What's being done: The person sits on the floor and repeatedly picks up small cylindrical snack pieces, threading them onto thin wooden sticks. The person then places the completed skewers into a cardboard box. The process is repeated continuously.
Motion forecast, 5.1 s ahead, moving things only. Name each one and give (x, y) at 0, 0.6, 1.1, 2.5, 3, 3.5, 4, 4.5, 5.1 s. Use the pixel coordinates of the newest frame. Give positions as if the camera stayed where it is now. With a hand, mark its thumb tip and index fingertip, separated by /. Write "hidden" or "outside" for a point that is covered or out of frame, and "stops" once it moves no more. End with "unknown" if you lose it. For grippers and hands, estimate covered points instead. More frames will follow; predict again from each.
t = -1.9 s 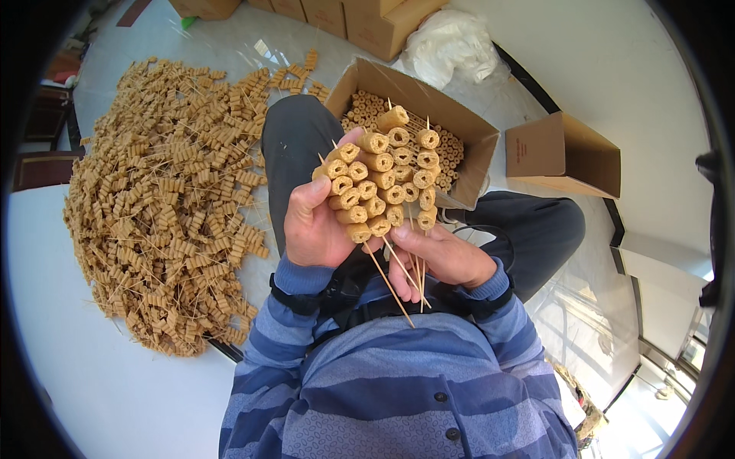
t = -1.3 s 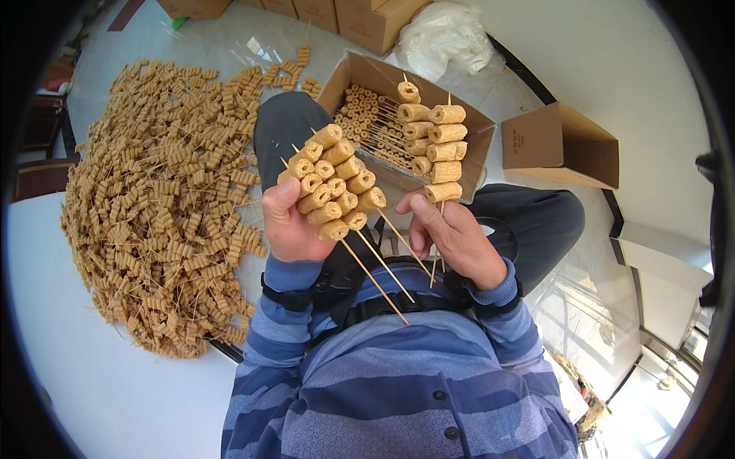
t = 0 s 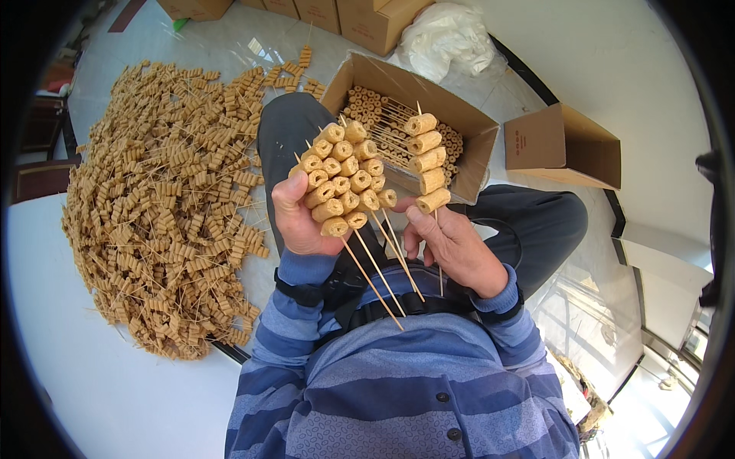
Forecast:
bunch of snack skewers: (342, 178) (358, 176) (352, 162) (403, 162) (403, 160) hidden hidden hidden hidden
left hand: (291, 174)/(338, 136) (306, 170)/(355, 127) (301, 137)/(354, 105) (391, 177)/(413, 143) (387, 174)/(409, 144) (371, 121)/(365, 81) (261, 247)/(249, 240) (261, 209)/(251, 218) (272, 215)/(266, 225)
right hand: (412, 209)/(404, 228) (401, 210)/(417, 217) (388, 228)/(398, 218) (467, 164)/(463, 160) (461, 168)/(460, 167) (448, 177)/(447, 179) (419, 182)/(420, 179) (411, 189)/(414, 186) (407, 191)/(411, 188)

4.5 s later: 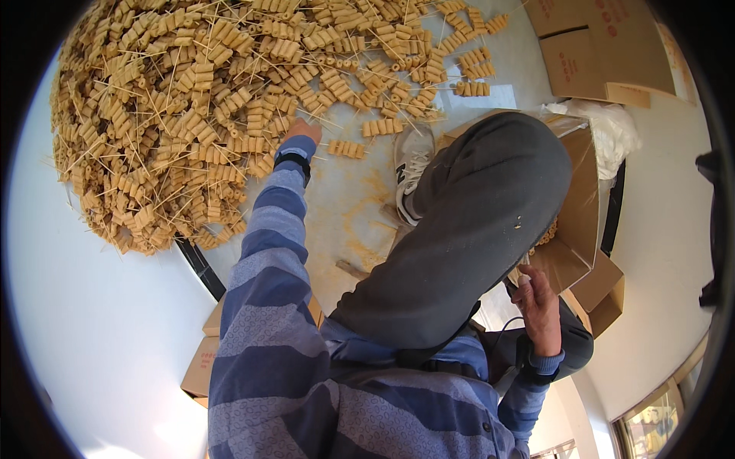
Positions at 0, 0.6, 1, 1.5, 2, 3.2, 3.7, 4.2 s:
bunch of snack skewers: (301, 101) (316, 101) (314, 96) (253, 80) (598, 235) (636, 259) (605, 237) (593, 248)
single snack skewer: (346, 149) (346, 149) (346, 149) (346, 149) (346, 149) (346, 149) (348, 168) (289, 85)
left hand: (320, 123)/(298, 120) (326, 136)/(311, 139) (317, 138)/(304, 142) (274, 134)/(286, 143) (452, 329)/(436, 341) (404, 269)/(424, 261) (340, 165)/(346, 157) (294, 80)/(304, 66)
right hand: (522, 280)/(521, 272) (518, 277)/(517, 270) (521, 279)/(520, 271) (536, 290)/(532, 277) (526, 337)/(468, 291) (610, 259)/(598, 244) (581, 263)/(553, 256) (560, 272)/(527, 270)

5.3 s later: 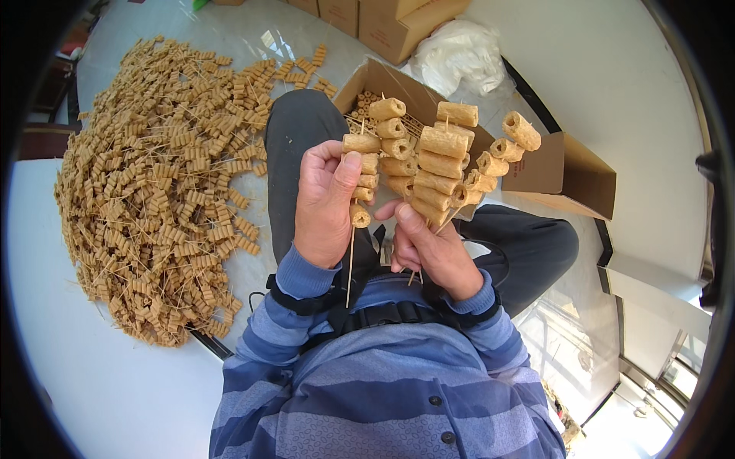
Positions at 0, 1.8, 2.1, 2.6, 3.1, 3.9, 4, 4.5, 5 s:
bunch of snack skewers: (436, 161) (395, 171) (388, 175) (330, 167) (302, 162) (359, 179) (358, 179) (341, 168) (341, 177)
single snack skewer: (362, 178) (356, 181) (353, 190) hidden hidden hidden hidden hidden hidden
left hand: (350, 157)/(350, 147) (328, 158)/(357, 139) (325, 162)/(368, 145) (290, 154)/(330, 137) (269, 150)/(311, 123) (308, 167)/(358, 148) (306, 167)/(355, 146) (284, 162)/(327, 133) (292, 160)/(352, 136)
right hand: (401, 206)/(382, 218) (391, 220)/(372, 246) (389, 228)/(370, 260) (387, 225)/(375, 237) (405, 200)/(402, 207) (398, 205)/(381, 232) (396, 206)/(381, 228) (393, 215)/(397, 220) (376, 233)/(376, 232)

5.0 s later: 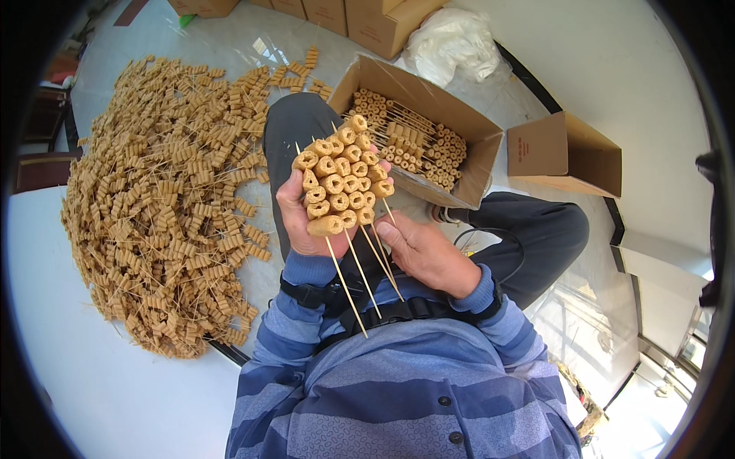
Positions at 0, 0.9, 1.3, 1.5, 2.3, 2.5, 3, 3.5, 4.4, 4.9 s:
bunch of snack skewers: (341, 178) (349, 150) (336, 101) (402, 45) (424, 120) (425, 124) (426, 129) (415, 134) (407, 132) (406, 130)
left hand: (289, 166)/(348, 135) (332, 173)/(363, 146) (313, 110)/(333, 79) (411, 71)/(391, 10) (405, 133)/(441, 96) (407, 137)/(442, 106) (407, 137)/(446, 117) (398, 141)/(432, 122) (391, 135)/(409, 114) (391, 127)/(394, 122)
right hand: (382, 231)/(382, 229) (349, 212)/(367, 142) (430, 129)/(430, 112) (422, 132)/(422, 120) (407, 158)/(403, 153) (404, 158)/(402, 155) (404, 166)/(404, 163) (405, 163)/(405, 156) (413, 158)/(413, 156) (439, 132)/(445, 134)

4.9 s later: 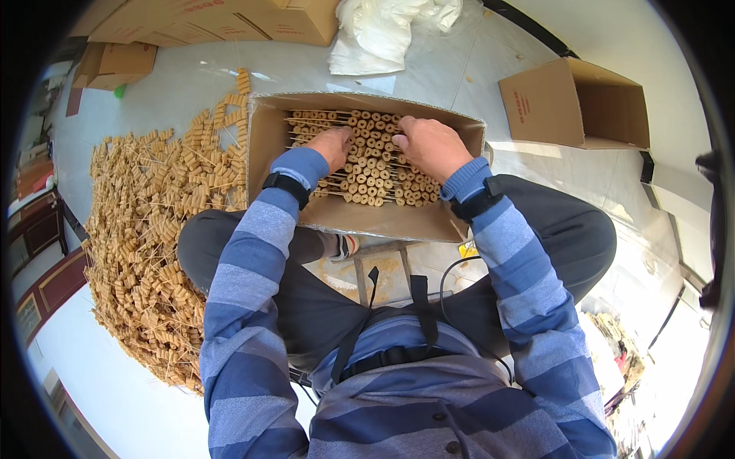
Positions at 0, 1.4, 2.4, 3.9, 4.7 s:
bunch of snack skewers: hidden hidden (235, 276) (215, 318) (196, 303)
left hand: (345, 143)/(349, 131) (281, 281)/(278, 284) (248, 296)/(247, 296) (266, 361)/(285, 358) (197, 366)/(205, 362)
right hand: (399, 139)/(410, 134) (351, 252)/(342, 233) (364, 258)/(354, 243) (238, 354)/(253, 353) (229, 329)/(240, 332)

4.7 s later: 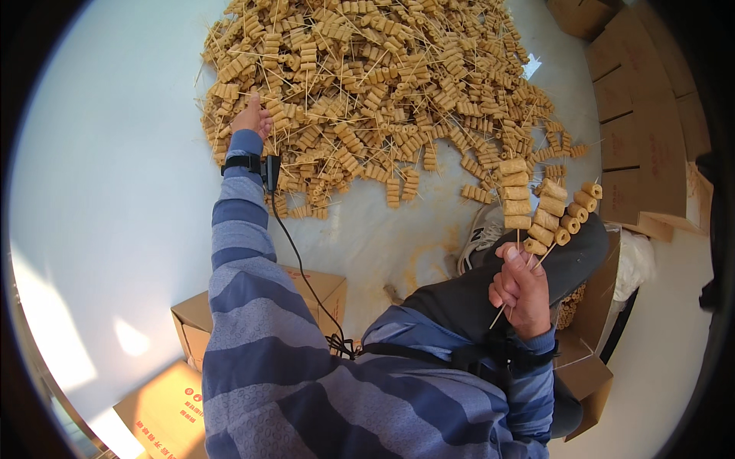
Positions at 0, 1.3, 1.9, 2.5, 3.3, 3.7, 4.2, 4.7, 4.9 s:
bunch of snack skewers: (544, 209) (559, 217) (592, 255) (595, 320) (576, 326) (572, 325) (567, 321) (560, 313) (570, 316)
left hand: (254, 98)/(262, 108) (479, 206)/(481, 222) (524, 322)/(517, 322) (603, 275)/(605, 261) (577, 282)/(594, 275) (574, 269)/(585, 286) (573, 274)/(583, 298) (572, 268)/(585, 293) (572, 269)/(586, 289)
right hand: (515, 247)/(501, 254) (529, 235)/(508, 226) (566, 290)/(544, 292) (561, 337)/(536, 334) (542, 351)/(519, 350) (547, 348)/(523, 340) (550, 350)/(524, 342) (571, 348)/(553, 342) (567, 350)/(545, 347)

